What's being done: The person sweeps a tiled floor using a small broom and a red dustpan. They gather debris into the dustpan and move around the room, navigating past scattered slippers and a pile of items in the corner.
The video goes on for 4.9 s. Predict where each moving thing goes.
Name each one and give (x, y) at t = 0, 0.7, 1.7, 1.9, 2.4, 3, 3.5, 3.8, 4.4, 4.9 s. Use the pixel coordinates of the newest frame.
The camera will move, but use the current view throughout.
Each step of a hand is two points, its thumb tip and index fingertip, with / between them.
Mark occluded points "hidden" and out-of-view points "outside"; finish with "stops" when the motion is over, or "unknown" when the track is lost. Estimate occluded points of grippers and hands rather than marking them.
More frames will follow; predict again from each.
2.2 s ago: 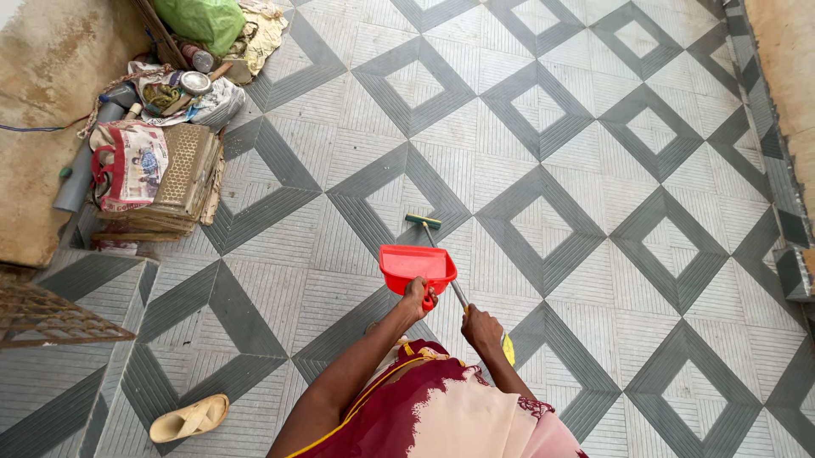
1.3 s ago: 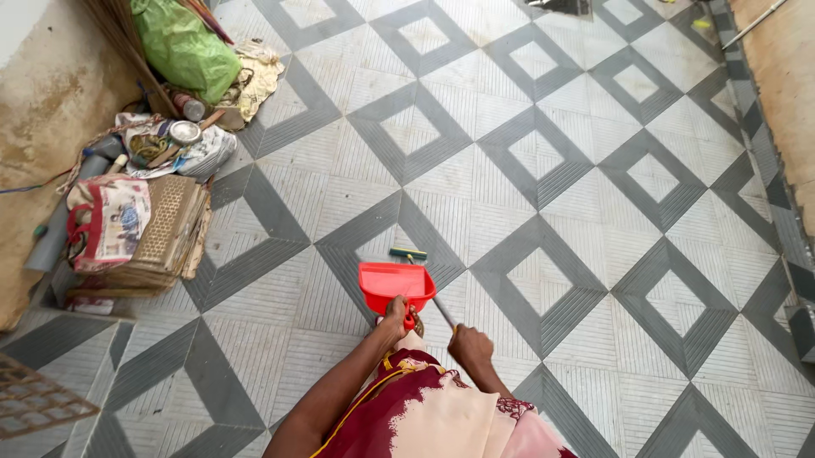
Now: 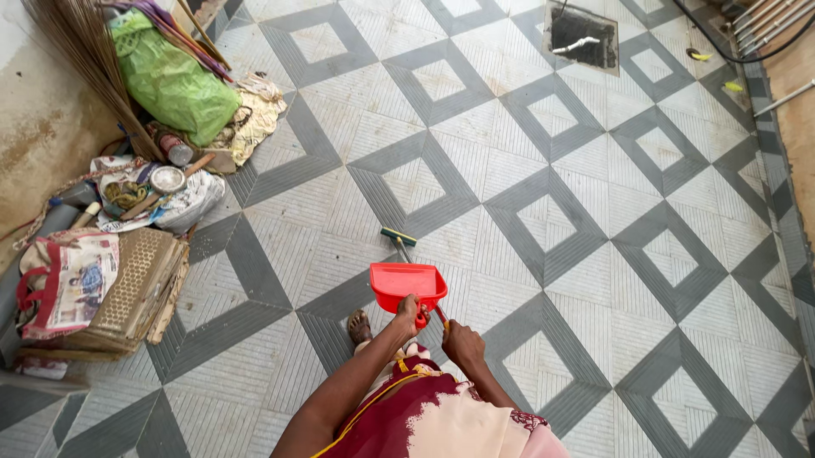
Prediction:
red plastic dustpan: (407, 285) (382, 218) (381, 136) (374, 130) (346, 101) (282, 86) (262, 101) (257, 94) (268, 113) (243, 162)
small green-headed broom with metal handle: (423, 284) (409, 220) (400, 139) (397, 134) (360, 97) (317, 76) (290, 72) (290, 58) (260, 88) (237, 141)
left hand: (419, 295)/(422, 298) (394, 225)/(396, 228) (395, 138)/(397, 140) (386, 131)/(389, 133) (359, 101)/(362, 102) (299, 82)/(302, 81) (274, 92)/(276, 90) (265, 85)/(268, 81) (266, 103)/(268, 100) (240, 149)/(242, 148)
right hand: (445, 329)/(450, 329) (427, 255)/(433, 256) (432, 169)/(436, 166) (430, 155)/(433, 153) (399, 114)/(400, 111) (364, 75)/(362, 74) (339, 60)/(333, 60) (326, 28)/(324, 30) (286, 49)/(273, 55) (249, 91)/(238, 103)

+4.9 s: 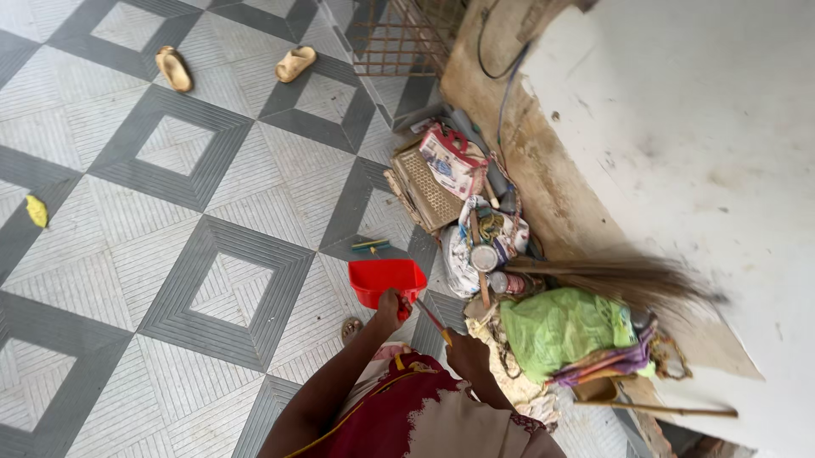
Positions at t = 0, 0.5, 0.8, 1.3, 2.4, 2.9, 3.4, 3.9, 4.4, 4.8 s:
red plastic dustpan: (387, 280) (348, 236) (341, 222) (333, 179) (236, 95) (224, 56) (216, 12) outside outside outside
small green-headed broom with metal handle: (411, 294) (376, 235) (373, 215) (356, 163) (266, 74) (250, 32) outside outside outside outside
left hand: (401, 289)/(400, 291) (364, 241)/(364, 242) (353, 226)/(356, 225) (348, 180)/(350, 181) (250, 94)/(253, 95) (237, 54)/(239, 55) (228, 10)/(231, 12) outside outside outside
right hand: (449, 346)/(448, 328) (409, 282)/(410, 270) (409, 248)/(410, 236) (401, 190)/(395, 182) (309, 95)/(310, 94) (293, 45)/(294, 47) (279, 2)/outside outside outside outside

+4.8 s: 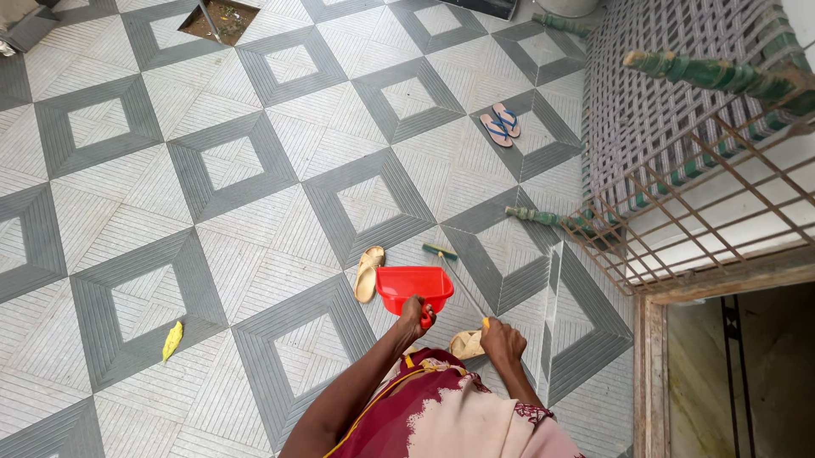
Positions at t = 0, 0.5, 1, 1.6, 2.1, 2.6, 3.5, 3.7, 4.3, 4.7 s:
red plastic dustpan: (414, 286) (413, 257) (447, 212) (469, 181) (475, 130) (466, 97) (475, 39) (473, 38) outside outside
small green-headed broom with metal handle: (463, 288) (474, 251) (498, 201) (506, 182) (506, 131) (495, 89) (503, 37) (504, 23) outside outside
left hand: (423, 296)/(425, 298) (425, 263)/(428, 265) (458, 217)/(460, 220) (478, 187)/(479, 190) (485, 135)/(486, 137) (473, 104)/(475, 105) (481, 44)/(483, 45) (481, 40)/(483, 41) outside outside
right hand: (485, 326)/(491, 323) (488, 287)/(492, 282) (506, 240)/(512, 239) (522, 210)/(526, 209) (520, 168)/(522, 160) (507, 119)/(511, 115) (519, 57)/(521, 57) (518, 44)/(521, 44) (508, 3)/(511, 5) outside

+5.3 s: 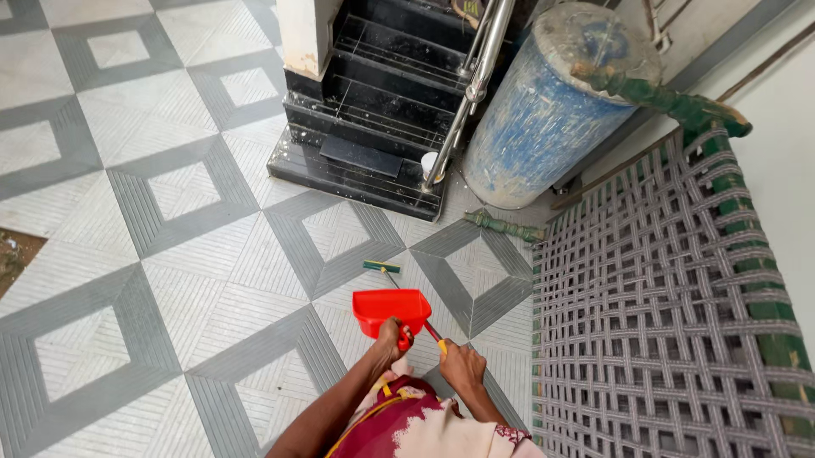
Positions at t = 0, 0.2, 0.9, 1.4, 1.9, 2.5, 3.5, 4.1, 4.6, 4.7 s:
red plastic dustpan: (391, 309) (398, 293) (362, 250) (323, 208) (290, 196) (289, 199) (253, 275) (261, 354) (260, 393) (253, 399)
small green-headed broom with metal handle: (413, 307) (419, 292) (388, 241) (349, 194) (322, 173) (296, 168) (272, 230) (232, 309) (204, 368) (202, 372)
left hand: (401, 316)/(403, 318) (410, 298)/(413, 299) (376, 250)/(380, 251) (337, 207)/(339, 206) (303, 190)/(305, 189) (297, 186)/(299, 185) (256, 259)/(258, 256) (256, 337)/(258, 332) (252, 375)/(255, 366) (239, 385)/(240, 379)
right hand: (441, 355)/(446, 343) (449, 340)/(452, 327) (429, 269)/(427, 262) (386, 219)/(385, 210) (372, 184)/(370, 180) (346, 153)/(336, 153) (290, 201)/(279, 205) (258, 253)/(246, 262) (215, 307)/(212, 313) (212, 313)/(209, 319)

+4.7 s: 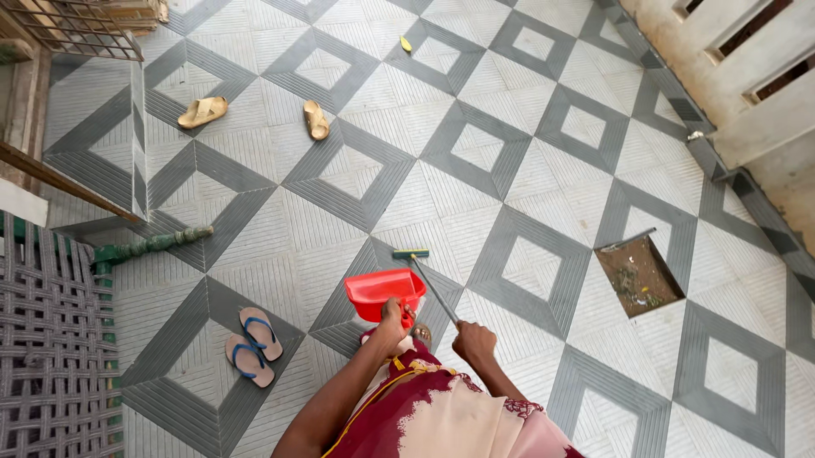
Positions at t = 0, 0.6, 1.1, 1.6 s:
red plastic dustpan: (385, 291) (415, 246) (393, 221) (358, 154)
small green-headed broom with metal handle: (433, 290) (442, 233) (431, 215) (404, 149)
left hand: (401, 295)/(404, 299) (426, 251)/(429, 254) (408, 223)/(410, 224) (371, 157)/(374, 156)
right hand: (460, 331)/(459, 326) (464, 267)/(468, 264) (456, 238)/(458, 236) (423, 179)/(426, 176)

